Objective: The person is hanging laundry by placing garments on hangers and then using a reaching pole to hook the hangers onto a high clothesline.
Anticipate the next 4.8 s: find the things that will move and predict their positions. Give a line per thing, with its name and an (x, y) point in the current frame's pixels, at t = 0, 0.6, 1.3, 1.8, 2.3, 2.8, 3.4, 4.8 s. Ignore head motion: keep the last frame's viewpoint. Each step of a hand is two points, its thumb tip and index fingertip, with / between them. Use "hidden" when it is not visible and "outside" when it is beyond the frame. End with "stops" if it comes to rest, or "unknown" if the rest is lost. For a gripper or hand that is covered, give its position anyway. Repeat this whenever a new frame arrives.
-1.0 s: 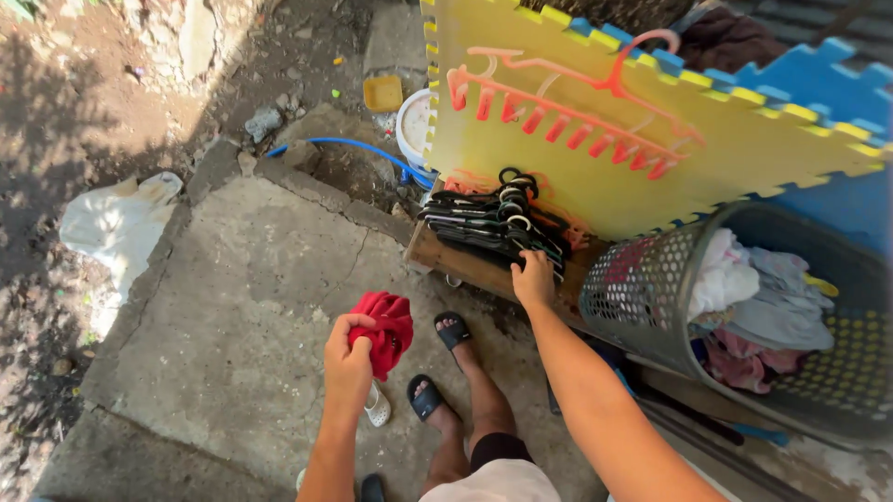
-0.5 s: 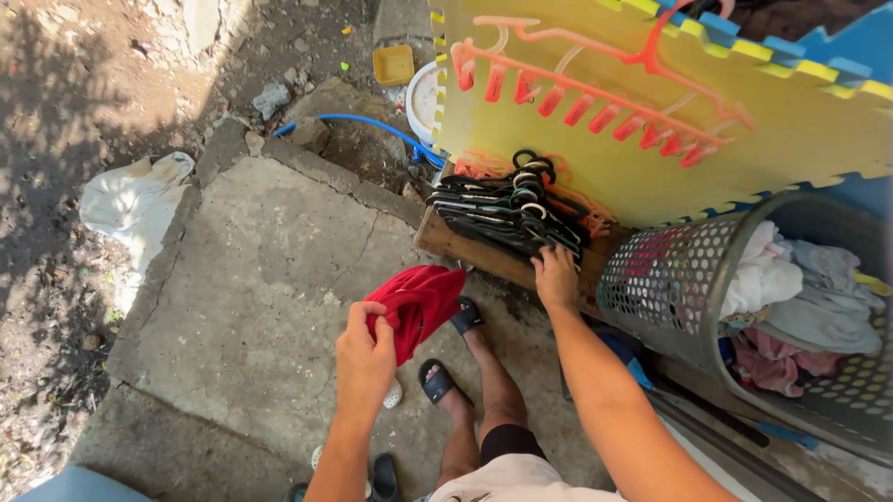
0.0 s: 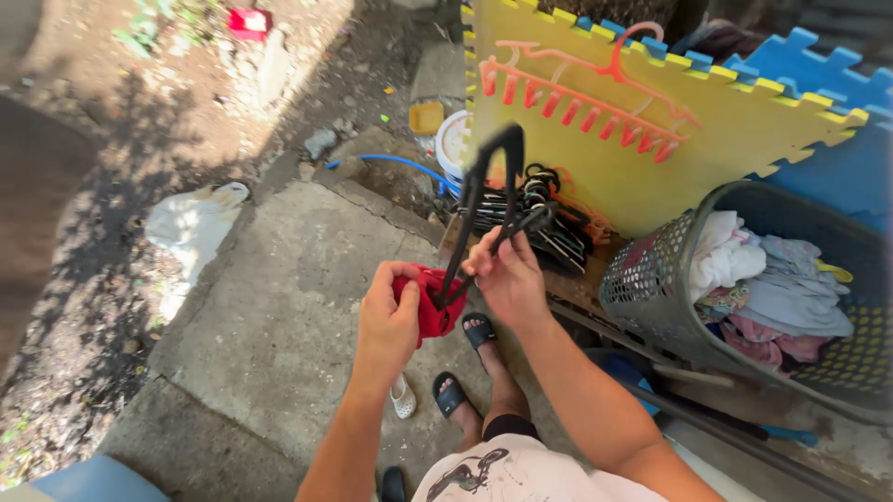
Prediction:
small red shirt: (433, 304) (406, 357) (457, 400) outside outside outside outside outside
black plastic hanger: (488, 209) (394, 282) (487, 341) (598, 414) (661, 491) outside outside (782, 487)
left hand: (411, 280)/(417, 274) (310, 346)/(306, 305) (321, 334)/(318, 296) outside/(507, 475) outside outside outside outside/(677, 498)
right hand: (504, 246)/(492, 238) (470, 267)/(459, 256) (577, 355)/(585, 350) (648, 419)/(637, 390) (799, 439)/(767, 409) outside outside (868, 467)/outside

